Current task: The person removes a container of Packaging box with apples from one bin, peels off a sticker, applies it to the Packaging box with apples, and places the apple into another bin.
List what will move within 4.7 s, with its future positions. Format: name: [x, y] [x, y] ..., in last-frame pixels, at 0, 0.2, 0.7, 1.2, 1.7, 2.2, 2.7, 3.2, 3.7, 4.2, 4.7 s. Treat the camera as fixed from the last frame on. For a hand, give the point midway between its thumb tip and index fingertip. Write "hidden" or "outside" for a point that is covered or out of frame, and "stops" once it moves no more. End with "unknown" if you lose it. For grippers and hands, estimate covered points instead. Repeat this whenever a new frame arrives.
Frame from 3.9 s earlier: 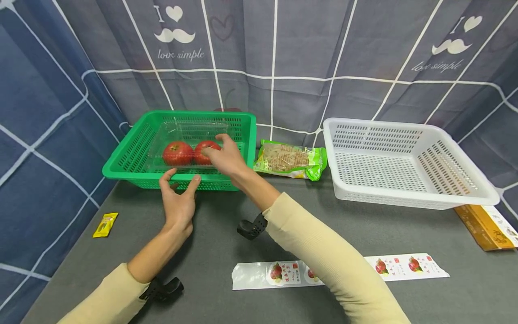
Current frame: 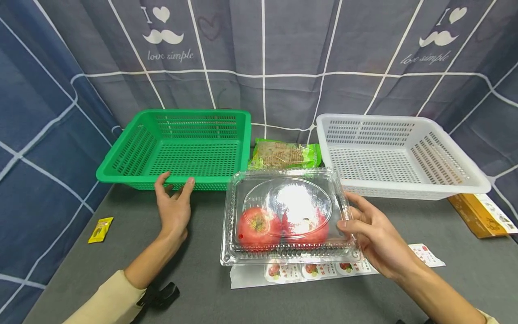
clear plastic box with two red apples: [287, 218] [287, 225] [287, 215] [286, 210] [288, 206] stops
white sticker with apple picture: [282, 271] [282, 271] [282, 271] [282, 271] [282, 271] [282, 271] [282, 271] [282, 271] [282, 271] [271, 268] [273, 267]
left hand: [176, 175] [176, 175] [175, 175] [175, 175] [175, 175] [174, 180] [199, 215] [240, 263] [250, 275] stops
right hand: [339, 207] [337, 215] [332, 210] [330, 203] [331, 197] [337, 198] [331, 228] [277, 271] [264, 276] stops

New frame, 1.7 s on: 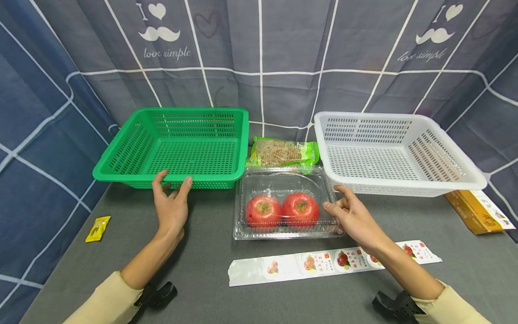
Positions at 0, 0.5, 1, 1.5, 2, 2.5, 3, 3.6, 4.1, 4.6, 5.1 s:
white sticker with apple picture: [280, 266] [280, 266] [280, 266] [280, 266] [280, 266] [269, 265] [270, 264] [275, 265] [300, 269] [306, 243] [295, 194]
left hand: [173, 174] [172, 178] [197, 213] [238, 261] [249, 272] [248, 273] [248, 274] [249, 273] [248, 274] [247, 273] [230, 242]
right hand: [329, 195] [335, 195] [328, 225] [275, 269] [262, 273] [264, 275] [263, 274] [278, 276] [300, 273] [309, 229] [297, 188]

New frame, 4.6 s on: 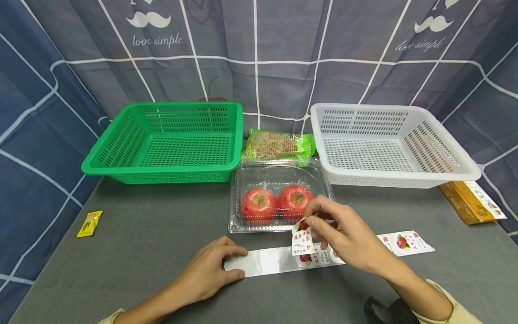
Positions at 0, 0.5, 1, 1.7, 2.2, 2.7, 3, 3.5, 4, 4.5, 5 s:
white sticker with apple picture: [302, 238] [291, 188] [281, 186] stops
left hand: [243, 267] [226, 237] [232, 201] [239, 198] stops
right hand: [305, 223] [293, 182] [281, 177] [280, 177] [286, 186] [282, 197] [282, 193] [279, 190] [273, 188] [274, 182] [279, 184]

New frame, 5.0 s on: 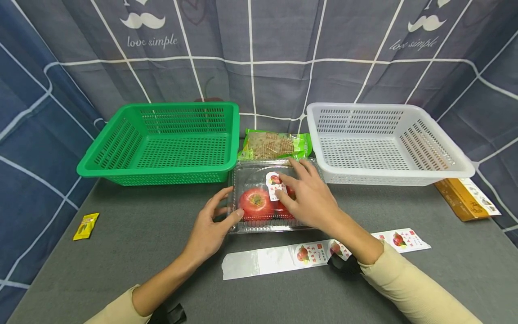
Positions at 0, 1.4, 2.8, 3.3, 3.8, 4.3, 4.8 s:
right hand: [276, 184] [273, 184] [270, 179] [281, 182] [324, 176] [386, 163] [377, 168]

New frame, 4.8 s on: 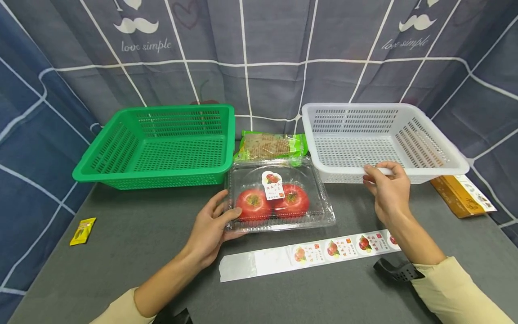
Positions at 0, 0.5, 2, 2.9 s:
clear plastic box with two red apples: [278, 195] [275, 204] [355, 120] [369, 143]
white sticker with apple picture: [273, 185] [271, 194] [349, 106] [366, 129]
left hand: [230, 200] [225, 210] [308, 118] [342, 131]

